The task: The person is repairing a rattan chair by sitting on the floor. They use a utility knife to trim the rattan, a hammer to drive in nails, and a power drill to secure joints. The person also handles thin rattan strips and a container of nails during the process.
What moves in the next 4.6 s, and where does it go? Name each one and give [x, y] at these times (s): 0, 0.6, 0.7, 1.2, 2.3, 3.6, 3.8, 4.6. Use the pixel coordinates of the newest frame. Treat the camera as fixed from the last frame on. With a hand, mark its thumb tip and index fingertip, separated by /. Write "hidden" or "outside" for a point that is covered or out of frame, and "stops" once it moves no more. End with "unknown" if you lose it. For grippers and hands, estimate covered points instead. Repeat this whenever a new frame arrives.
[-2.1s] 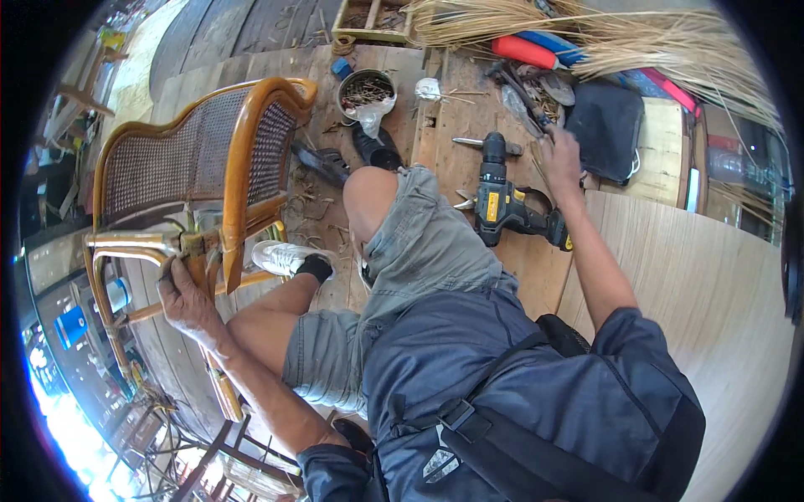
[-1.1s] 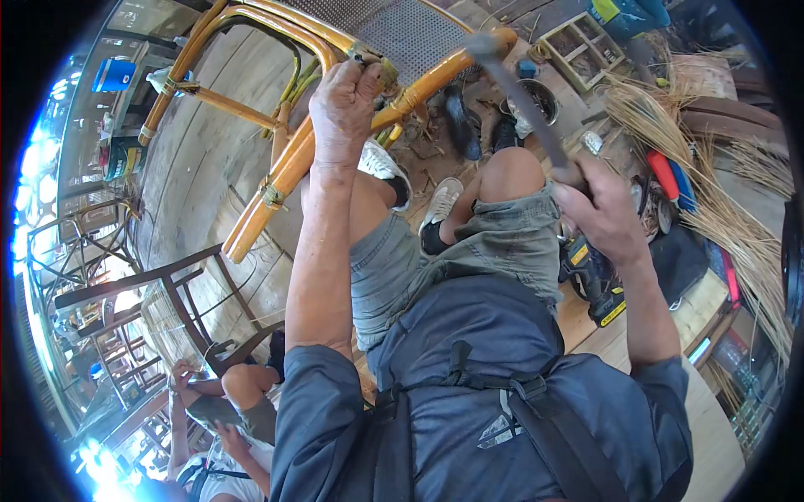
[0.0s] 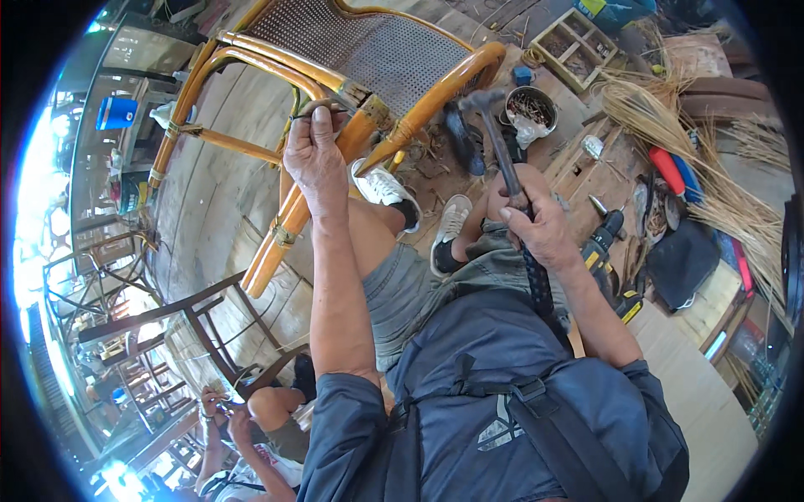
rattan chair with woven cane back: [320, 78] [308, 78] [306, 79] [314, 82] [316, 80] [334, 79] [355, 91] [336, 80]
black-handled metal hammer: [513, 186] [508, 154] [492, 159] [462, 150] [448, 132] [653, 238] [648, 252] [644, 240]
left hand: [321, 111]/[332, 106] [353, 109]/[353, 106] [356, 110]/[354, 108] [369, 113]/[366, 112] [369, 112]/[363, 114] [345, 105]/[335, 96] [340, 113]/[328, 104] [344, 100]/[333, 96]
right hand: [503, 214]/[500, 194] [517, 218]/[511, 181] [513, 212]/[504, 175] [482, 181]/[494, 178] [455, 153]/[482, 150] [646, 243]/[648, 240] [643, 262]/[646, 265] [641, 252]/[650, 246]

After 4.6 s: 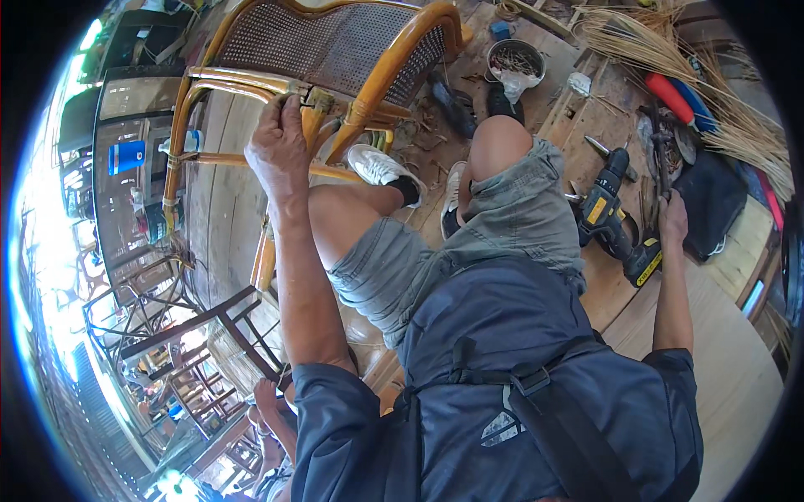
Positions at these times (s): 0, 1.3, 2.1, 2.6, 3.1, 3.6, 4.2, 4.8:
rattan chair with woven cane back: [283, 83] [255, 61] [297, 70] [316, 84] [315, 97] [354, 105] [379, 117] [377, 120]
left hand: [292, 98]/[287, 96] [268, 117]/[240, 111] [345, 160]/[312, 142] [402, 186]/[379, 170] [416, 214]/[392, 199] [434, 197]/[408, 186] [433, 191]/[401, 178] [422, 187]/[388, 172]
right hand: [663, 195]/[673, 189] [608, 239]/[627, 203] [606, 236]/[625, 200] [604, 220]/[619, 188] [601, 227]/[618, 193] [610, 237]/[628, 200] [610, 232]/[628, 196] [605, 231]/[625, 198]

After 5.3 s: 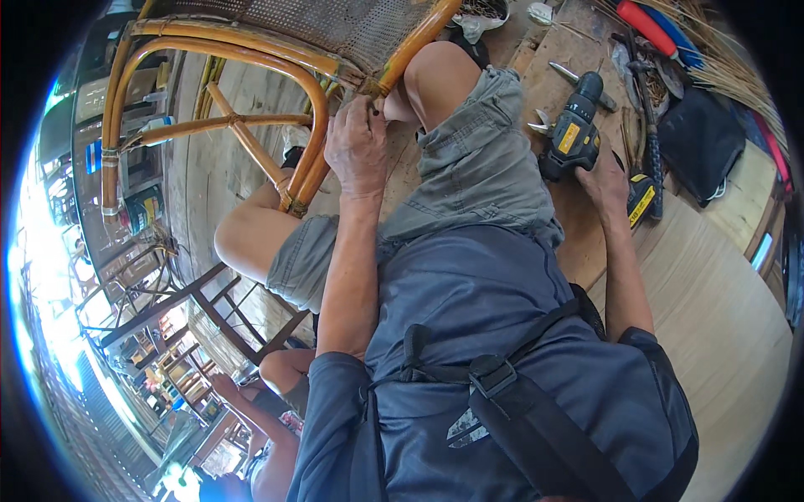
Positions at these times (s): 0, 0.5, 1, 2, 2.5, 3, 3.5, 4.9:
rattan chair with woven cane back: [289, 53] [273, 51] [266, 48] [261, 52] [276, 54] stops
black and yellow cordless drill: [574, 138] [562, 134] [576, 133] [552, 207] [495, 241] [488, 235] [478, 237] [473, 240]
left hand: [379, 110]/[366, 100] [371, 108]/[350, 95] [359, 127]/[342, 119] [369, 105]/[386, 108] [379, 170]/[504, 180] [386, 174]/[505, 187] [379, 175]/[493, 181] [386, 174]/[484, 178]
right hand: [581, 169]/[605, 133] [575, 166]/[599, 134] [583, 165]/[605, 134] [539, 249]/[549, 210] [511, 260]/[516, 221] [506, 256]/[512, 227] [501, 261]/[508, 232] [493, 261]/[500, 224]

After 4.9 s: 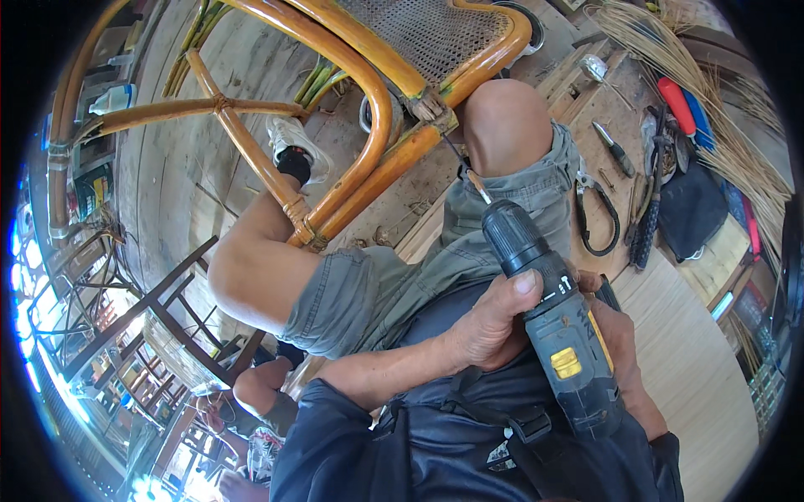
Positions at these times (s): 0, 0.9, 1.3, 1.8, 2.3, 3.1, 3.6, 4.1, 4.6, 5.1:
left hand: [526, 279]/[577, 274] [447, 192]/[491, 203] [439, 142]/[453, 146] [442, 145]/[453, 154] [443, 149]/[455, 161] [446, 145]/[455, 160] [447, 143]/[457, 156] [447, 141]/[458, 156] [446, 140]/[457, 155] [444, 147]/[459, 158]

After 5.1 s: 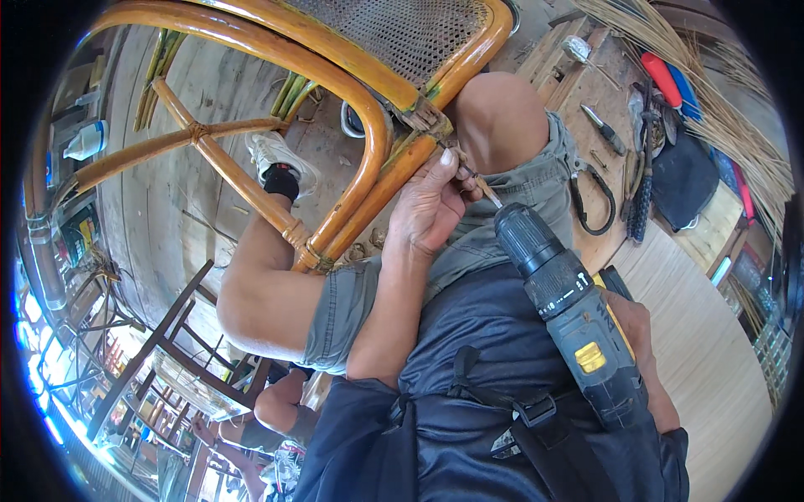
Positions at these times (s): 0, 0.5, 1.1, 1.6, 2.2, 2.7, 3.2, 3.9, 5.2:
black and yellow cordless drill: [578, 321] [579, 323] [579, 320] [578, 312] [576, 319] [577, 319] [574, 319] [570, 318] [554, 311]
left hand: [443, 151]/[459, 161] [446, 150]/[459, 162] [516, 291]/[546, 279] [531, 274]/[562, 292] [545, 283]/[583, 277] [544, 285]/[580, 278] [541, 283]/[576, 275] [531, 280]/[573, 274] [512, 281]/[563, 264]

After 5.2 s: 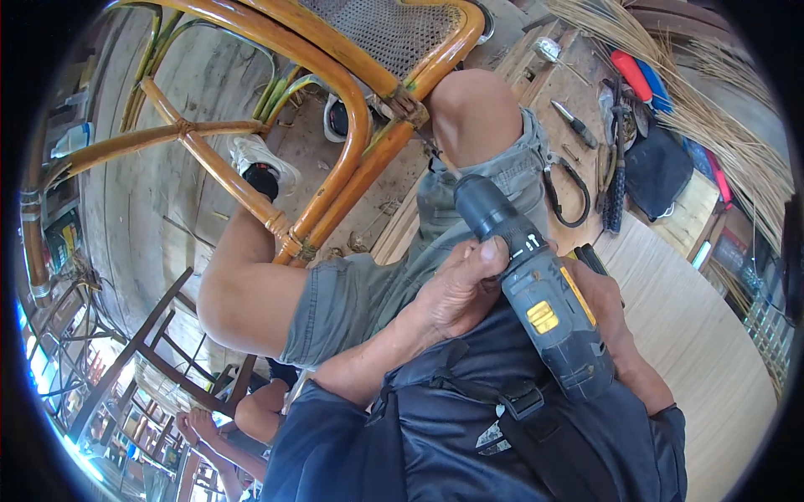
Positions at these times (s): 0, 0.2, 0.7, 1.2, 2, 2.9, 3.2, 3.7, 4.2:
rattan chair with woven cane back: [333, 44] [333, 44] [333, 44] [333, 44] [275, 27] stops
black and yellow cordless drill: [534, 286] [536, 286] [536, 284] [536, 283] [629, 186] [574, 123] stops
left hand: [490, 248]/[539, 241] [492, 247]/[543, 242] [487, 240]/[539, 240] [483, 236]/[538, 235] [374, 177]/[330, 164] [342, 155]/[313, 120] [359, 121]/[352, 97] [378, 108]/[370, 95] [362, 143]/[339, 105]
right hand: [546, 303]/[547, 268] [546, 301]/[550, 266] [545, 300]/[549, 263] [544, 296]/[549, 259] [614, 207]/[643, 179] [568, 148]/[601, 126] [570, 143]/[603, 121] stops

